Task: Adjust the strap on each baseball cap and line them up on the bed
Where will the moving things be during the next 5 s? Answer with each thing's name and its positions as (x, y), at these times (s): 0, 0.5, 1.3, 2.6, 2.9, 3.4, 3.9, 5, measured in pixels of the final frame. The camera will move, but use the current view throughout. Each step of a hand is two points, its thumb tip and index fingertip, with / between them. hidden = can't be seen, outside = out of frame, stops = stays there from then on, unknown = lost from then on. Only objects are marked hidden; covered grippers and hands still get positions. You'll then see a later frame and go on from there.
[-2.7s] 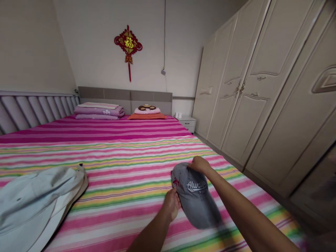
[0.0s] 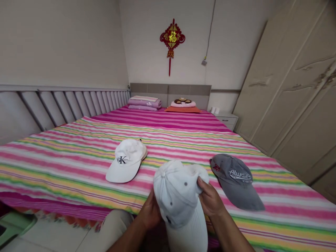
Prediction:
pale blue cap with polo logo: (180, 200) (185, 209) (192, 225) (182, 232) (182, 233) (184, 236) (186, 239) (186, 239)
left hand: (157, 187)/(168, 189) (159, 179)/(167, 179) (171, 190)/(173, 188) (185, 188)/(185, 190) (184, 189)/(184, 191) (187, 195)/(187, 196) (192, 198)/(190, 194) (194, 197)/(190, 193)
right hand: (198, 178)/(188, 175) (211, 197)/(204, 185) (221, 212)/(216, 202) (216, 202)/(216, 207) (213, 202)/(214, 207) (205, 202)/(204, 211) (202, 203)/(202, 214) (201, 199)/(201, 208)

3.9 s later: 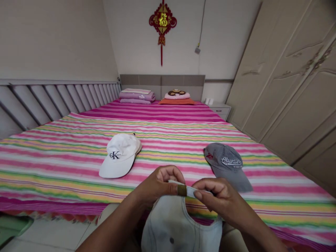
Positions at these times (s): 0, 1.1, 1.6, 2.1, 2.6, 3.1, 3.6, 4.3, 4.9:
pale blue cap with polo logo: (178, 225) (178, 226) (180, 227) (179, 227) (176, 228) (175, 228) (173, 229) (171, 227) (170, 226)
left hand: (184, 188)/(182, 184) (185, 186)/(182, 183) (184, 197)/(182, 184) (184, 196)/(185, 186) (185, 195)/(184, 184) (184, 193)/(183, 184) (182, 192)/(182, 184) (180, 191)/(180, 183) (178, 189)/(177, 181)
right hand: (194, 191)/(194, 201) (192, 188)/(193, 196) (193, 187)/(193, 196) (193, 189)/(193, 197) (188, 187)/(189, 196) (188, 186)/(191, 191) (186, 186)/(188, 197) (183, 184)/(186, 193) (179, 183)/(183, 186)

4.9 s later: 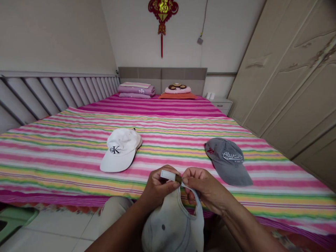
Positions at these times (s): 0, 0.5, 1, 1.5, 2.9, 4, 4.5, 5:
left hand: (180, 184)/(179, 176) (167, 165)/(180, 171) (174, 181)/(177, 183) (174, 181)/(177, 181) (179, 188)/(180, 181) (179, 188)/(176, 181) (179, 180)/(178, 176) (178, 178)/(172, 185)
right hand: (182, 178)/(185, 181) (183, 177)/(185, 174) (187, 176)/(185, 187) (193, 186)/(192, 199) (183, 179)/(188, 189) (182, 177)/(187, 187) (181, 175)/(187, 184) (180, 177)/(183, 185)

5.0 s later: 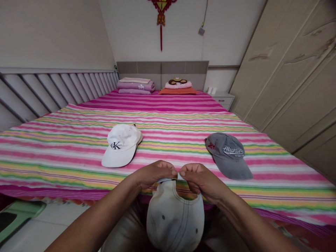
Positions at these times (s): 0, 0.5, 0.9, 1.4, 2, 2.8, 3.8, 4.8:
pale blue cap with polo logo: (175, 216) (177, 214) (181, 207) (181, 191) (186, 186) (180, 184) (188, 185) (182, 185)
left hand: (177, 172)/(172, 179) (175, 172)/(171, 177) (166, 161)/(167, 165) (166, 149)/(171, 149) (160, 158)/(169, 157) (162, 155)/(166, 157) (160, 162)/(179, 156) (156, 156)/(172, 149)
right hand: (180, 171)/(183, 178) (183, 169)/(186, 178) (193, 161)/(194, 170) (205, 163)/(194, 167) (207, 146)/(200, 150) (211, 159)/(186, 160) (207, 159)/(200, 160) (212, 158)/(193, 156)

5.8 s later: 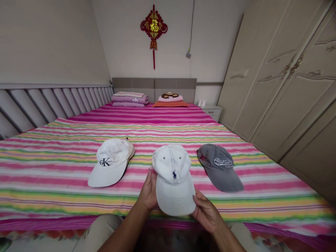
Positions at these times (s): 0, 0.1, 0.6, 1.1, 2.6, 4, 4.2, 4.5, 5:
pale blue cap with polo logo: (174, 178) (179, 172) (192, 160) (191, 164) (175, 166) stops
white cap with CK logo: (110, 162) (110, 162) (110, 162) (110, 162) (110, 162) (105, 148) (123, 154) (154, 183) (158, 207)
left hand: (154, 169)/(167, 166) (163, 172)/(169, 167) (179, 167)/(176, 159) (178, 171)/(176, 163) (154, 199)/(154, 190) (104, 171)/(100, 167) (126, 189)/(122, 182) (146, 224)/(151, 206) (136, 197)/(145, 198)
right hand: (192, 197)/(186, 183) (195, 191)/(190, 178) (199, 176)/(201, 175) (198, 180)/(202, 179) (179, 218)/(176, 220) unknown

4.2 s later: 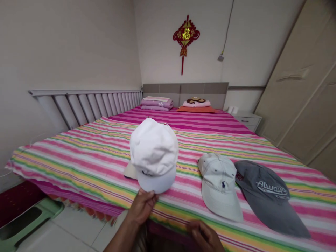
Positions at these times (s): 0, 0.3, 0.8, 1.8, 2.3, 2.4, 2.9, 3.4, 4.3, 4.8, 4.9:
white cap with CK logo: (154, 155) (183, 192) (187, 220) (190, 223) (193, 224) (194, 228) (195, 234) (195, 239) (193, 251) outside outside
left hand: (155, 191)/(152, 183) (175, 236)/(178, 217) (165, 203)/(172, 205) (162, 182)/(181, 180) unknown
right hand: (196, 224)/(189, 218) (206, 219)/(192, 196) (222, 200)/(204, 194) (217, 200)/(203, 198) (228, 208)/(217, 207) (226, 210)/(218, 211) (229, 222)/(221, 217) (232, 224)/(219, 212) (227, 212)/(224, 227) (212, 198)/(204, 204) (210, 198)/(204, 213)

